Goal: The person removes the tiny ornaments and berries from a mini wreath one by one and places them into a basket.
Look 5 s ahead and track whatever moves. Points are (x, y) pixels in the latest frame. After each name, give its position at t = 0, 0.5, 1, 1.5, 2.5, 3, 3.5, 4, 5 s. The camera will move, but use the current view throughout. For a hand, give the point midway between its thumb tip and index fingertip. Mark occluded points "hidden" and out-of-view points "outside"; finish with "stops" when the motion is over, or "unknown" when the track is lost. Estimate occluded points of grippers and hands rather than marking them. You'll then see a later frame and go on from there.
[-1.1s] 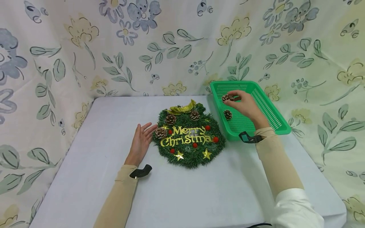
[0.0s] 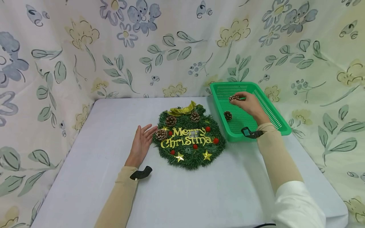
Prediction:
brown pine cone: (234, 99) (235, 100) (235, 104) (235, 108) (235, 111) (235, 112) (235, 114) stops
right hand: (233, 98) (233, 99) (234, 103) (235, 106) (234, 108) (234, 109) (235, 107) (235, 105) (233, 101)

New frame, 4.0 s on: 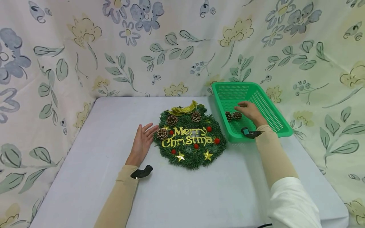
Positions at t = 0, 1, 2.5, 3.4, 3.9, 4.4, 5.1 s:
right hand: (237, 105) (235, 101) (215, 89) (201, 93) (197, 96) (196, 100) (196, 104)

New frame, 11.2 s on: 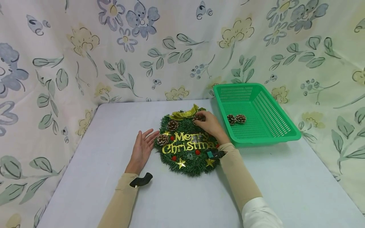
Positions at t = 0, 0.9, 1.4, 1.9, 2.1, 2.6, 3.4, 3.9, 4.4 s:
brown pine cone: (199, 118) (200, 116) (201, 114) (202, 113) (203, 113) (207, 111) (214, 109) (218, 109) (222, 108)
right hand: (194, 118) (195, 115) (197, 114) (200, 112) (201, 111) (206, 108) (213, 106) (218, 105) (221, 104)

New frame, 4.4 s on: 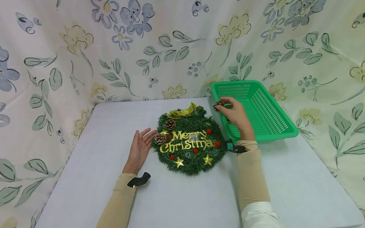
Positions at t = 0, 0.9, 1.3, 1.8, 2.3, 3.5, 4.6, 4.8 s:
brown pine cone: (219, 106) (224, 106) (226, 105) (228, 105) (230, 106) (230, 110) stops
right hand: (219, 102) (224, 101) (227, 101) (229, 101) (230, 102) (229, 104) stops

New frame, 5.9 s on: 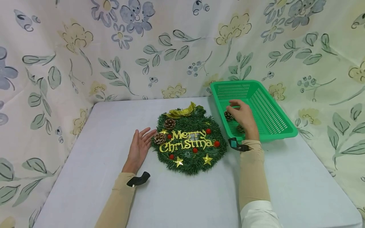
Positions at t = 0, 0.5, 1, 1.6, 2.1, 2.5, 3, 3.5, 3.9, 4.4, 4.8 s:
right hand: (228, 103) (217, 102) (202, 120) (195, 139) (194, 146) (193, 149) (193, 150) stops

